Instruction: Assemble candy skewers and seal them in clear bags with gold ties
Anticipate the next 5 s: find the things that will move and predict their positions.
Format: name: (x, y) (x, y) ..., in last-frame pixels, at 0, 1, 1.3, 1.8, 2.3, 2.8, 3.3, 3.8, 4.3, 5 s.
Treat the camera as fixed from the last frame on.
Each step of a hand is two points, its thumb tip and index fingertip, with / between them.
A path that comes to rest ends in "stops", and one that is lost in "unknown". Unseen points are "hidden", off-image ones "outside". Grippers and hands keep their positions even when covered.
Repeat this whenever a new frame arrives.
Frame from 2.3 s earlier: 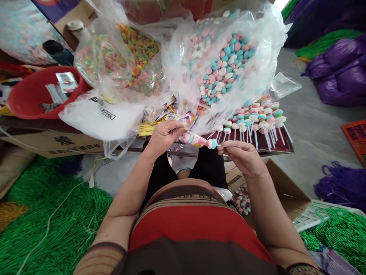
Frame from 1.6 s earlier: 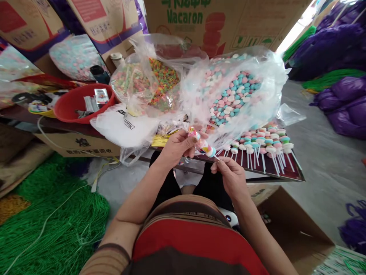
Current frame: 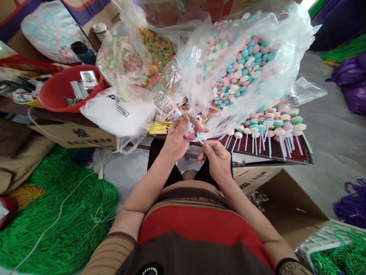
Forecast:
pastel candy skewer: (186, 127) (181, 128) (192, 119) (194, 114) (202, 115) (200, 114) (198, 114) (201, 119) (207, 116) (198, 122)
clear printed candy bag: (176, 116) (173, 121) (188, 110) (194, 100) (206, 103) (202, 106) (200, 105) (204, 112) (207, 114) (199, 120)
left hand: (188, 111)/(193, 121) (184, 111)/(187, 121) (200, 130)/(205, 126) (200, 129)/(198, 134) (203, 134)/(201, 136) (202, 126)/(199, 126) (195, 130)/(195, 132) (199, 125)/(196, 125) (200, 137)/(197, 124) (196, 128)/(194, 126)
right hand: (204, 143)/(201, 146) (196, 146)/(192, 152) (203, 138)/(196, 145) (210, 132)/(208, 127) (208, 128)/(203, 128) (208, 133)/(204, 128) (203, 128)/(198, 127) (201, 134)/(198, 136) (201, 125)/(203, 115) (201, 137)/(205, 124)

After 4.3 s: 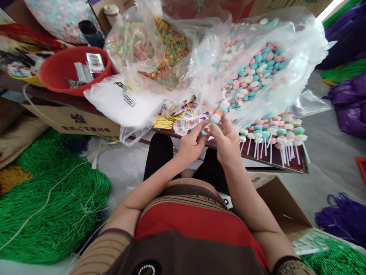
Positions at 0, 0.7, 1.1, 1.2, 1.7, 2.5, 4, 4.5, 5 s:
pastel candy skewer: (217, 115) (208, 120) (208, 119) (209, 119) (209, 123) (211, 120) (209, 117) (213, 115) (208, 116)
clear printed candy bag: (218, 113) (209, 118) (209, 118) (210, 117) (209, 121) (212, 118) (211, 113) (215, 111) (207, 111)
left hand: (207, 136)/(206, 122) (206, 126)/(203, 123) (206, 128)/(204, 122) (206, 129)/(204, 122) (206, 134)/(204, 139) (207, 134)/(208, 128) (202, 126)/(201, 132) (199, 134)/(201, 130) (200, 127)/(197, 119)
right hand: (212, 124)/(214, 113) (209, 136)/(215, 122) (209, 134)/(206, 131) (210, 134)/(206, 132) (208, 138)/(206, 137) (209, 137)/(208, 133) (194, 143)/(193, 143) (205, 138)/(205, 139) (210, 138)/(207, 141)

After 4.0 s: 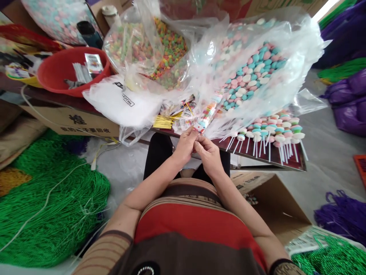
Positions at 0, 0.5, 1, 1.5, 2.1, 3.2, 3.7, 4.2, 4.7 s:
pastel candy skewer: (208, 116) (212, 114) (206, 115) (200, 111) (191, 130) (192, 140) (194, 141) (203, 139) (215, 127)
clear printed candy bag: (209, 112) (213, 110) (206, 110) (199, 107) (190, 127) (191, 139) (192, 140) (202, 137) (215, 125)
left hand: (201, 125)/(200, 131) (198, 133)/(200, 129) (198, 126)/(196, 118) (213, 125)/(204, 137) (181, 98)/(183, 97) (188, 107)/(187, 108) (189, 114)/(190, 113) (189, 110)/(195, 112) (215, 147)/(212, 152)
right hand: (193, 142)/(192, 142) (204, 136)/(204, 138) (209, 137)/(206, 140) (200, 140)/(197, 147) (199, 142)/(198, 146) (197, 151)/(195, 140) (196, 148)/(197, 138) (203, 151)/(198, 144) (206, 140)/(210, 127)

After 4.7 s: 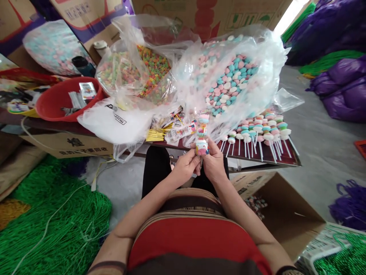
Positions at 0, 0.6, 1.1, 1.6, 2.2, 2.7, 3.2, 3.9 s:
pastel candy skewer: (202, 135) (200, 133) (200, 138) (199, 143) (194, 142) (198, 134) (199, 132) (198, 137)
clear printed candy bag: (202, 133) (201, 131) (200, 137) (199, 143) (194, 142) (200, 132) (201, 129) (199, 136)
left hand: (204, 154)/(204, 159) (198, 150)/(197, 151) unknown
right hand: (196, 148)/(198, 135) (199, 146)/(202, 132) (213, 134)/(214, 119) (214, 122)/(208, 117) (204, 127)/(199, 116) (196, 135)/(190, 132) (190, 140)/(189, 131) (204, 128)/(196, 119)

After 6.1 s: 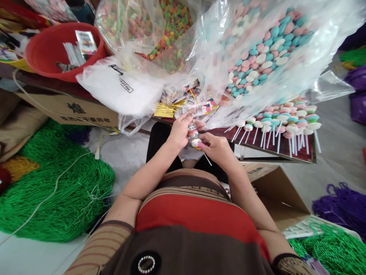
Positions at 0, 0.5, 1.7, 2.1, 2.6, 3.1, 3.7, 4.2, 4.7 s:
pastel candy skewer: (194, 136) (192, 130) (199, 116) (197, 111) (202, 110) (198, 110) (227, 131) (216, 119) (163, 97)
clear printed candy bag: (193, 134) (191, 128) (199, 113) (196, 108) (201, 107) (197, 107) (228, 128) (218, 118) (163, 95)
left hand: (195, 114)/(197, 108) (181, 100)/(184, 96) (208, 125)/(211, 127) (204, 123)/(199, 131) (208, 125)/(206, 127) (213, 120)/(210, 125) (228, 150)/(219, 160) (208, 131)/(206, 141) (169, 105)/(168, 115)
right hand: (199, 144)/(195, 142) (197, 141)/(195, 131) (200, 133)/(200, 143) (208, 132)/(206, 127) (216, 129)/(211, 125) (209, 130)/(206, 132) (233, 128)/(211, 125) (204, 123)/(203, 119) (196, 93)/(192, 97)

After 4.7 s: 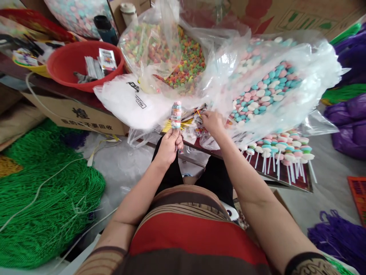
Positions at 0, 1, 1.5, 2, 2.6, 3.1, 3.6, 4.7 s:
pastel candy skewer: (176, 117) (199, 124) (205, 123) (211, 127) (226, 138) (214, 127) stops
clear printed candy bag: (176, 115) (200, 121) (207, 120) (212, 125) (227, 137) (216, 124) stops
gold twist tie: (200, 114) (196, 136) (197, 137) (202, 141) (209, 151) (206, 141) (205, 142) (208, 142)
right hand: (204, 114)/(199, 116) (199, 137)/(196, 139) (202, 140)/(197, 138) (202, 140)/(204, 145) (211, 150)/(207, 146) (207, 138)/(206, 145) (208, 141)/(208, 147) (212, 144)/(208, 143)

